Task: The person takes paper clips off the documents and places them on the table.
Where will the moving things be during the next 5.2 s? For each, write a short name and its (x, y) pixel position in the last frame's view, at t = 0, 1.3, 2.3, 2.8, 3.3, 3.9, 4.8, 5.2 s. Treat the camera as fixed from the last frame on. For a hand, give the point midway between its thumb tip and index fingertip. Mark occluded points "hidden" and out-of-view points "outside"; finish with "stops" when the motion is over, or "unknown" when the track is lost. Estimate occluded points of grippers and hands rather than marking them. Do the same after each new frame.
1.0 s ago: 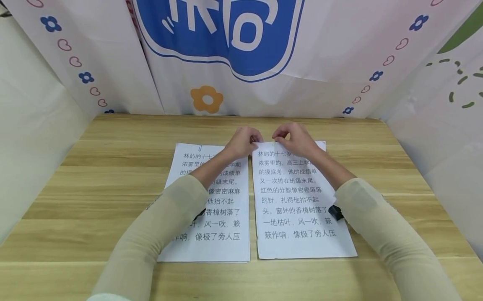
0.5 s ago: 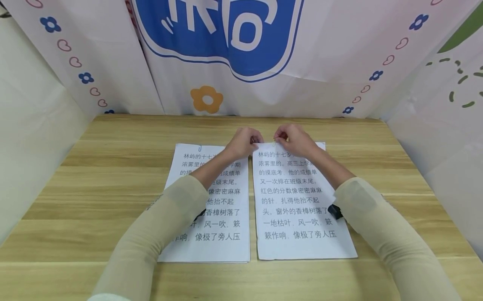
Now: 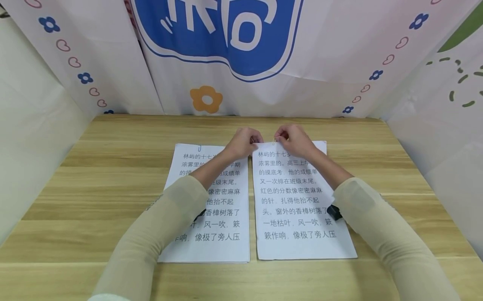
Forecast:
right hand: (270, 139) (271, 138) (274, 135) (275, 134) (274, 133) (272, 133) (276, 134) (277, 132)

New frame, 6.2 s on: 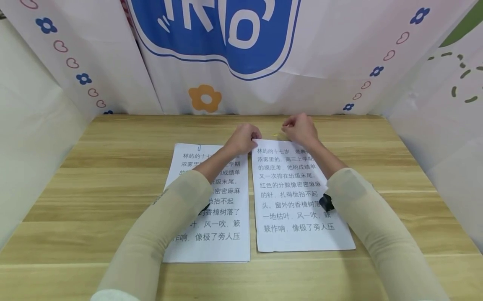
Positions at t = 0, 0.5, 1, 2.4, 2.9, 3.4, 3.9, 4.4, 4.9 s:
left hand: (251, 141) (250, 140) (227, 137) (181, 142) (178, 144) (175, 143) stops
right hand: (276, 127) (270, 128) (262, 131) (236, 146) (235, 148) (234, 146) (234, 143) stops

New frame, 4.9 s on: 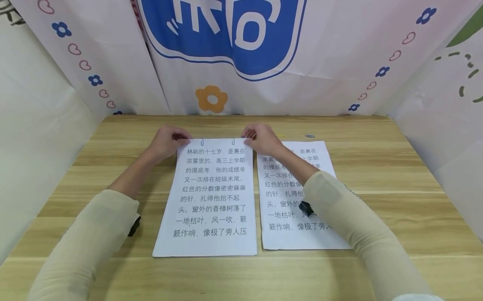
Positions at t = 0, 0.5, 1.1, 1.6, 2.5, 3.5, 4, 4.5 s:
left hand: (183, 141) (188, 137) (219, 137) (225, 137) (227, 139) stops

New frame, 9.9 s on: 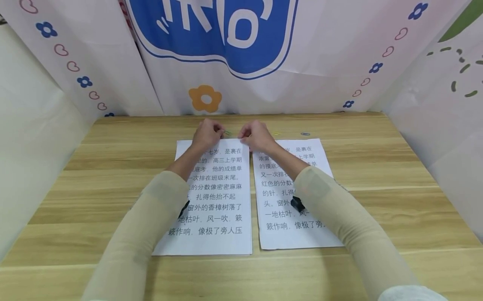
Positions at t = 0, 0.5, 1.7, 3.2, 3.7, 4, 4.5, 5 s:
left hand: (217, 132) (217, 132) (217, 133) (213, 132) (206, 136) (201, 138) (194, 140) (194, 139)

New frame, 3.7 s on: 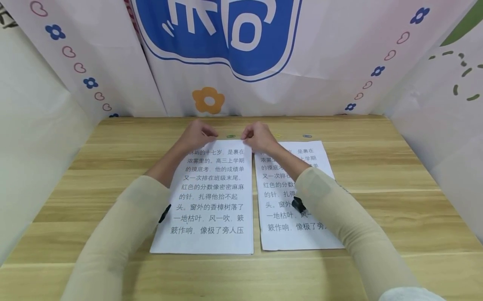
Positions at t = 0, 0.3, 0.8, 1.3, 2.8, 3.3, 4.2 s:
left hand: (209, 137) (204, 139) (197, 140) stops

